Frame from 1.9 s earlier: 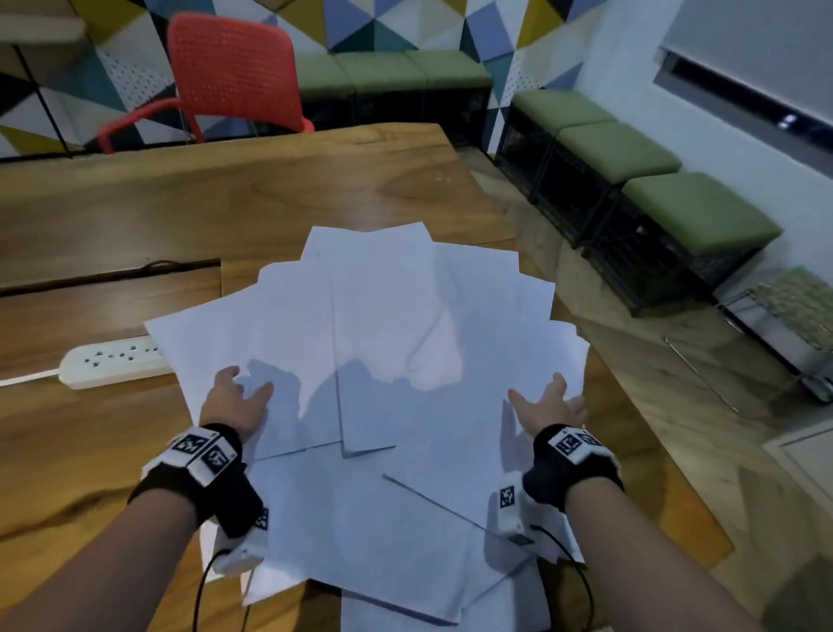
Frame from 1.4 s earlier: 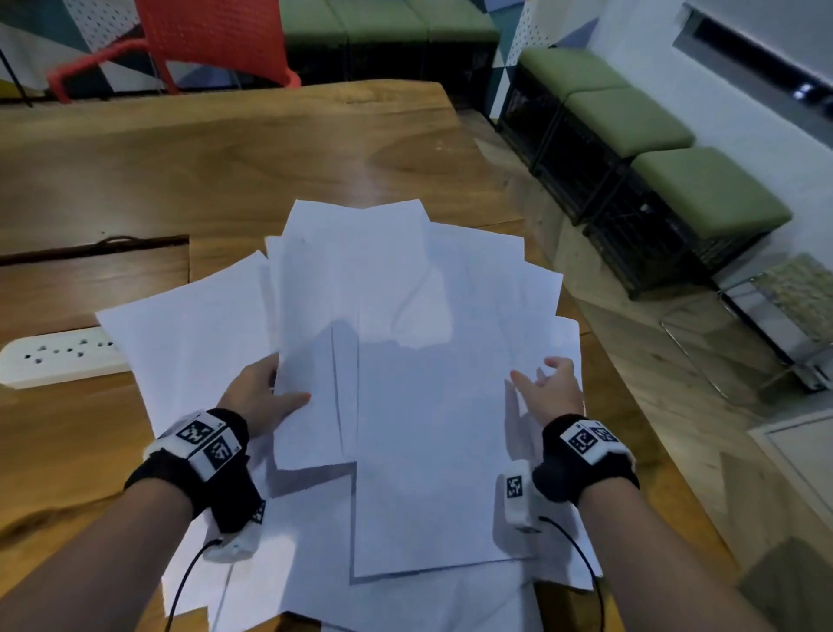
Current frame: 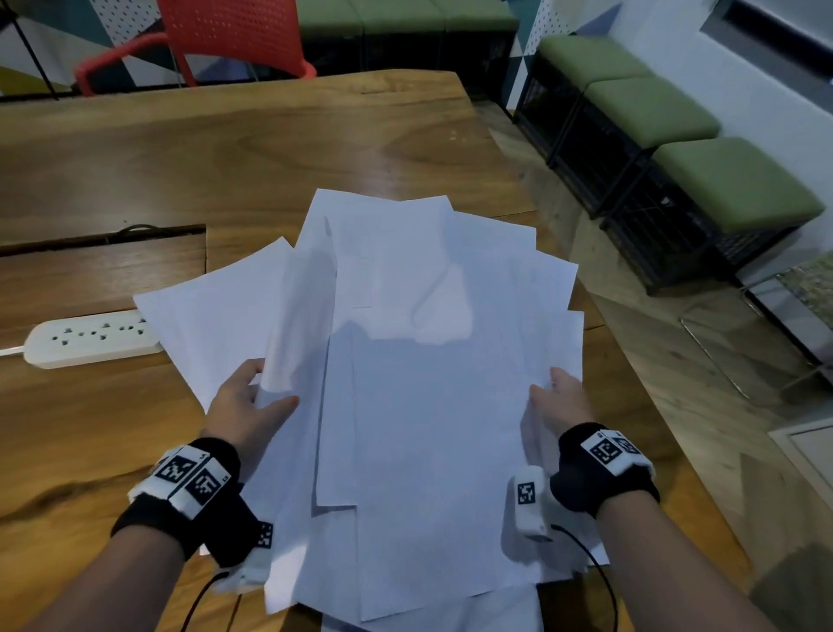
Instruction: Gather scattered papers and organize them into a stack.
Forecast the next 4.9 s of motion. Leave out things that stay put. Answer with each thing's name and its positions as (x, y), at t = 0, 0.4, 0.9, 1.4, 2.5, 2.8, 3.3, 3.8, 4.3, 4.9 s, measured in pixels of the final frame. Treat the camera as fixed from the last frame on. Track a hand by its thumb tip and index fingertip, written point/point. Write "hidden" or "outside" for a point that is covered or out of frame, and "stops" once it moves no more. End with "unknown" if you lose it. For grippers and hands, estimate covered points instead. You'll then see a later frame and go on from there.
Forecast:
left hand: (296, 396)/(286, 371) (320, 412)/(310, 377) (326, 354)/(332, 367) (324, 407)/(320, 377) (324, 417)/(322, 377) (325, 416)/(319, 378) (323, 413)/(316, 381) (328, 409)/(334, 367) (338, 399)/(339, 363) (332, 376)/(302, 348)
right hand: (534, 388)/(526, 381) (482, 381)/(486, 367) (458, 388)/(460, 378) (503, 357)/(504, 363) (492, 327)/(496, 322) (474, 332)/(473, 344) (487, 435)/(488, 439) (490, 386)/(484, 372) (549, 375)/(560, 355) (481, 376)/(503, 362)

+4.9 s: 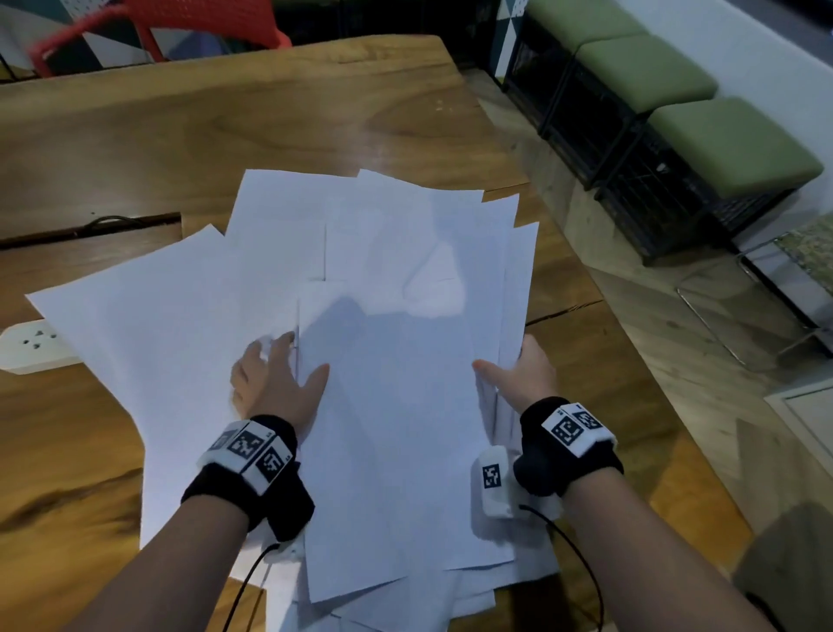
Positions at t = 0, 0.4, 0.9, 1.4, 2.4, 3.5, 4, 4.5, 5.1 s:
stack of white papers: (384, 388) (385, 388) (389, 385) (391, 389) (392, 399) (391, 399) (396, 397) (393, 396) (400, 394)
left hand: (323, 368)/(290, 339) (279, 322)/(265, 320) (317, 322)/(296, 322) (301, 349)/(302, 347) (293, 335)/(256, 314) (298, 371)/(252, 343) (325, 329)/(310, 320) (258, 343)/(249, 337) (295, 374)/(287, 359)
right hand: (478, 360)/(500, 344) (479, 368)/(487, 353) (485, 378)/(488, 362) (485, 378)/(488, 361) (482, 387)/(486, 366) (467, 385)/(473, 363) (472, 382)/(471, 360) (470, 382)/(472, 362) (477, 386)/(474, 361)

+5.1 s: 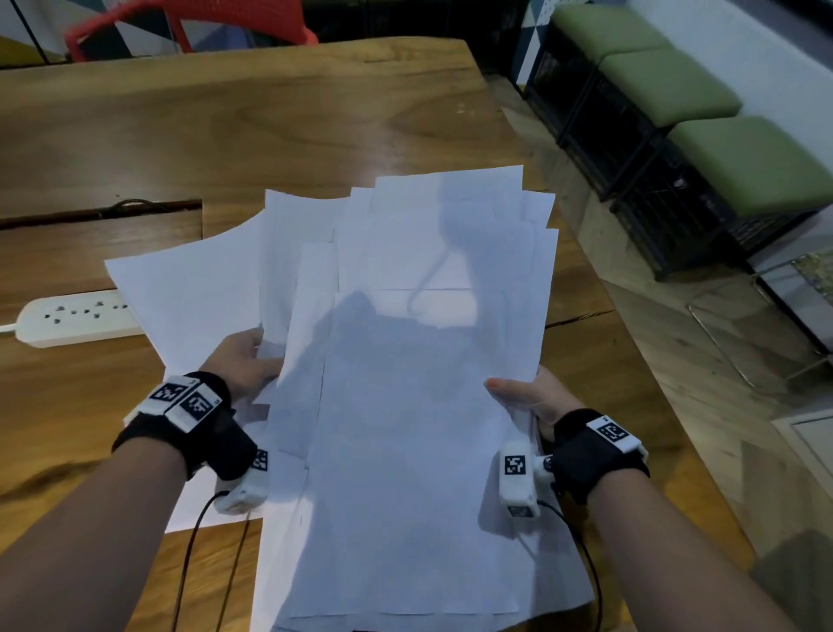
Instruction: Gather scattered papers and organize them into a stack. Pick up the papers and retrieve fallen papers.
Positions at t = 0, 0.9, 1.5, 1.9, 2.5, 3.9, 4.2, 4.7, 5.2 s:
stack of white papers: (406, 391) (398, 400) (417, 399) (400, 405) (386, 399) (430, 87) (438, 58) outside (400, 159)
left hand: (304, 364)/(297, 350) (194, 337)/(169, 318) (311, 337)/(318, 327) (233, 344)/(224, 360) (304, 315)/(299, 332) (295, 303)/(290, 242) (299, 290)/(289, 249) (287, 199)/(263, 141) (306, 260)/(257, 226)
right hand: (484, 387)/(482, 363) (479, 391)/(479, 366) (483, 398)/(477, 368) (475, 391)/(462, 364) (452, 381)/(455, 358) (535, 304)/(522, 246) (519, 280)/(540, 235) (636, 243)/(585, 190) (488, 251)/(512, 175)

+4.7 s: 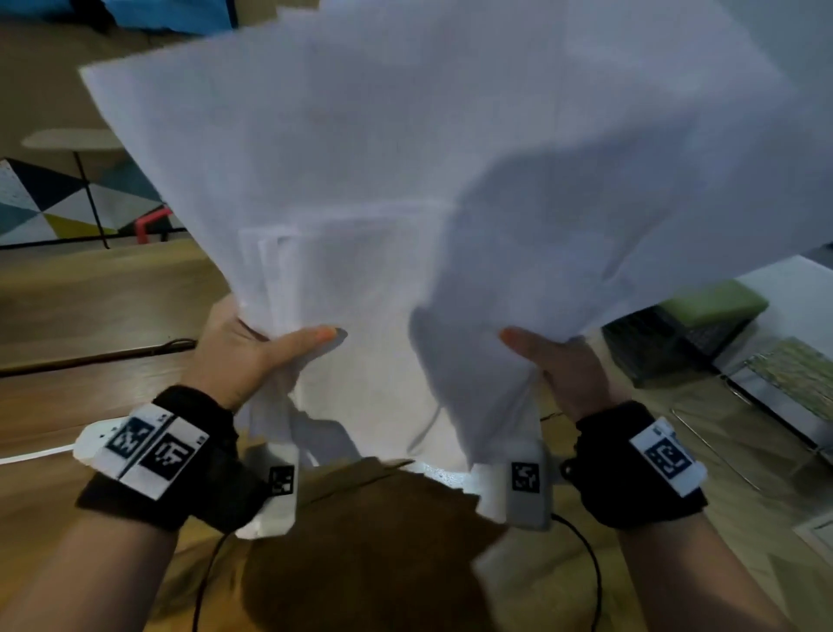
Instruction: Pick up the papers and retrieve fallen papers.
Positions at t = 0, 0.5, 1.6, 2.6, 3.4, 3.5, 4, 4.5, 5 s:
stack of white papers: (423, 228) (397, 307) (428, 322) (396, 318) (384, 318) (363, 314) (273, 346) (279, 337) (280, 340)
single white paper sheet: hidden hidden hidden hidden hidden hidden (426, 363) (427, 381) (426, 374)
left hand: (333, 333)/(323, 303) (337, 370)/(308, 350) (365, 367)/(365, 330) (342, 350)/(307, 310) (335, 374)/(323, 368) (315, 373)/(302, 374) (239, 389)/(230, 397) (244, 383)/(240, 389) (245, 385)/(240, 384)
right hand: (520, 345)/(502, 319) (452, 356)/(465, 312) (494, 336)/(496, 308) (452, 359)/(485, 319) (410, 400)/(425, 373) (451, 367)/(434, 356) (440, 388)/(477, 388) (449, 420)/(464, 412) (430, 424)/(457, 408)

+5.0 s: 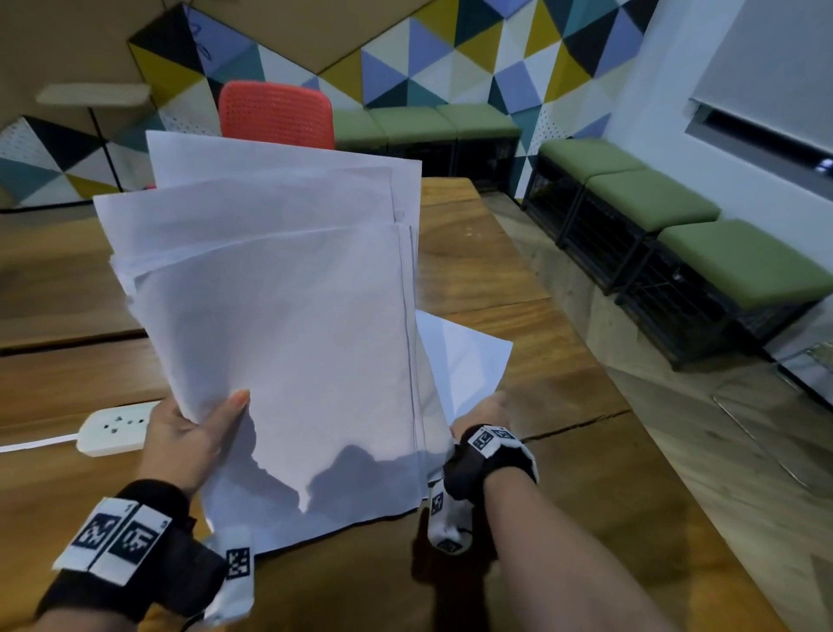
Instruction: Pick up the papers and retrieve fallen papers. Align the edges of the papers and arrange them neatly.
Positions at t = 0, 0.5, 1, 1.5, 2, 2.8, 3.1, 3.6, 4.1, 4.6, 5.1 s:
stack of white papers: (289, 336) (227, 234) (401, 327) (411, 329) (429, 335) (458, 394) (459, 400) (466, 432) (453, 470) (441, 426) (433, 426)
single white paper sheet: (456, 367) (473, 396) (399, 413) hidden hidden hidden hidden hidden hidden hidden hidden
left hand: (250, 389)/(243, 389) (197, 322)/(193, 326) (319, 395)/(302, 413) (348, 369)/(330, 344) (332, 333)/(318, 335) (380, 393)/(322, 330) (393, 414)/(308, 299) (387, 387)/(306, 267) (387, 388)/(331, 246) (376, 418)/(365, 387) (341, 432)/(325, 408)
right hand: (459, 425)/(489, 406) (587, 359)/(577, 365) (521, 324)/(547, 323) (521, 313)/(576, 306) (519, 389)/(520, 381) (533, 418)/(590, 368) (540, 426)/(589, 375) (569, 400)/(643, 280) (567, 383)/(595, 304) (502, 441)/(509, 423) (541, 465)/(558, 433)

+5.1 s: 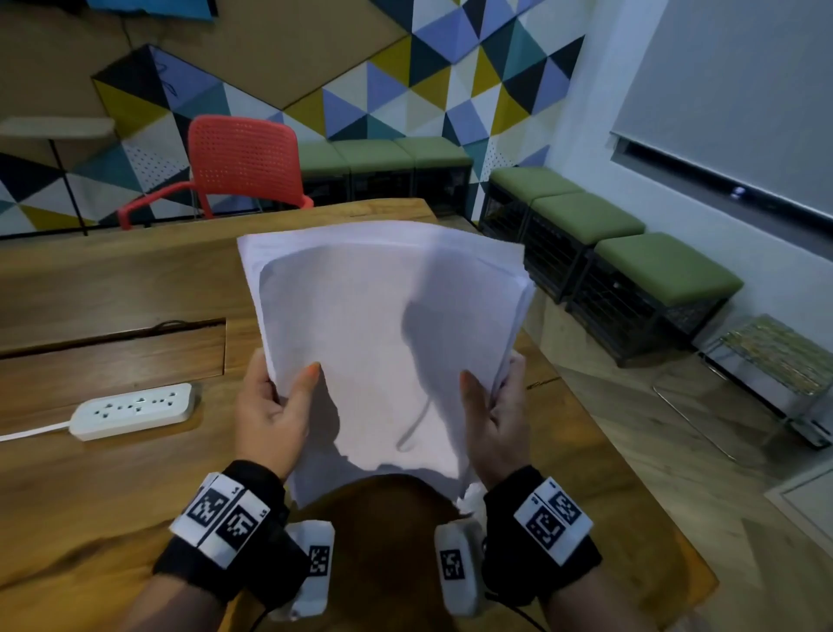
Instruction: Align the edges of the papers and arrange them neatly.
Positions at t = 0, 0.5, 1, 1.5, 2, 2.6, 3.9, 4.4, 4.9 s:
stack of white papers: (384, 354) (379, 368) (376, 386) (382, 382) (387, 383) (386, 379) (364, 309) (390, 397) (389, 439)
left hand: (315, 366)/(303, 347) (320, 386)/(296, 356) (332, 426)/(317, 389) (330, 404)/(326, 396) (339, 378)/(276, 324) (319, 346)/(235, 236) (338, 374)/(332, 370) (272, 404)/(266, 373) (288, 433)/(263, 408)
right hand: (460, 374)/(473, 353) (451, 413)/(481, 356) (471, 329)/(482, 259) (465, 342)/(545, 242) (444, 383)/(464, 342) (454, 386)/(470, 347) (482, 430)/(475, 396) (503, 409)/(510, 395) (504, 437)/(522, 402)

